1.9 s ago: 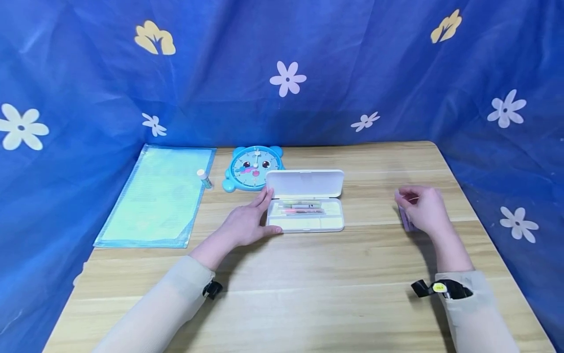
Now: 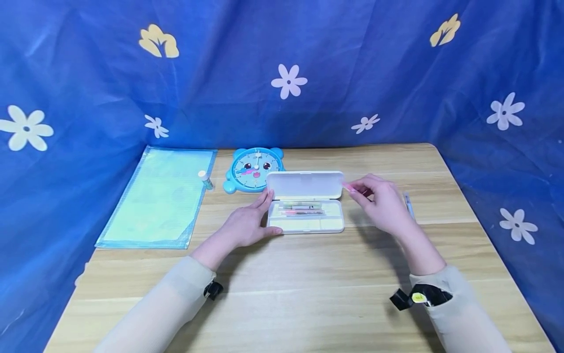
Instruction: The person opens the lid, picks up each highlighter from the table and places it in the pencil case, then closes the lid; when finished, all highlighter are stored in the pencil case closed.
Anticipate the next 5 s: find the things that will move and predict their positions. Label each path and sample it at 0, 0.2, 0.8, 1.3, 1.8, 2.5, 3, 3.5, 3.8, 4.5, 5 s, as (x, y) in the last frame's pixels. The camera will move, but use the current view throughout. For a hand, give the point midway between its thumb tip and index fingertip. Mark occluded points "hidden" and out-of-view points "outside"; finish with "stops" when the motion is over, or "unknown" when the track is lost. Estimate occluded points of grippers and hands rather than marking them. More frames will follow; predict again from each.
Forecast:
pink highlighter: (358, 194) (339, 196) (299, 220) (293, 227) (294, 230) (299, 230) stops
peach-pink highlighter: (405, 209) (405, 209) (405, 209) (405, 209) (405, 209) (376, 214) (359, 217) (357, 213) (362, 200) (332, 192) (300, 208)
right hand: (335, 190) (316, 193) (277, 220) (272, 227) (274, 222) (323, 197) (340, 206) (341, 209) (345, 200) (312, 189) (280, 207)

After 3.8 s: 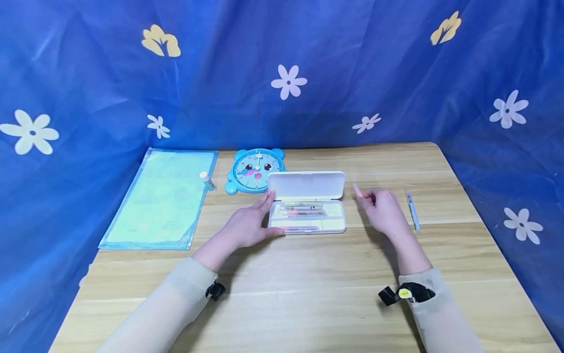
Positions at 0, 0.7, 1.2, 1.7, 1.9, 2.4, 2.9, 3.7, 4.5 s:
peach-pink highlighter: (363, 200) (333, 191) (301, 207) (293, 223) stops
right hand: (346, 200) (313, 189) (281, 207) (272, 223) (272, 226) (273, 225) (287, 216) (351, 197) (397, 199)

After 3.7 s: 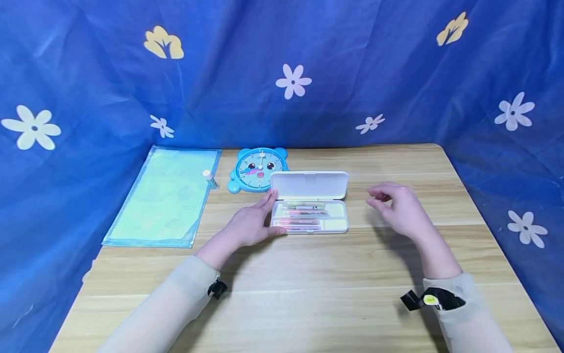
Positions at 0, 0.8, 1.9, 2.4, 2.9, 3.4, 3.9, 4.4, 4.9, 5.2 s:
blue highlighter: hidden (417, 213) (403, 196) (359, 194) (311, 205) (298, 218) (294, 224) (295, 225) stops
right hand: (354, 197) (400, 200) (386, 194) (339, 193) (294, 208) (276, 221) (274, 226) (274, 226) (277, 220) (286, 206)

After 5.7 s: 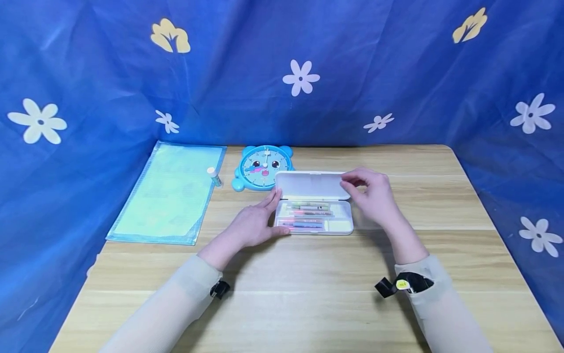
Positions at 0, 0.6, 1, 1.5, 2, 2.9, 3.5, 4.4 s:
white pencil case with hinged lid: (315, 201) (315, 201) (314, 202) (313, 204) (313, 205) (312, 211) (313, 215) (313, 217)
left hand: (271, 209) (270, 209) (270, 210) (264, 207) (265, 209) (259, 195) (265, 203) (267, 215)
right hand: (327, 181) (337, 173) (335, 174) (335, 175) (335, 180) (335, 194) (331, 204) (327, 216)

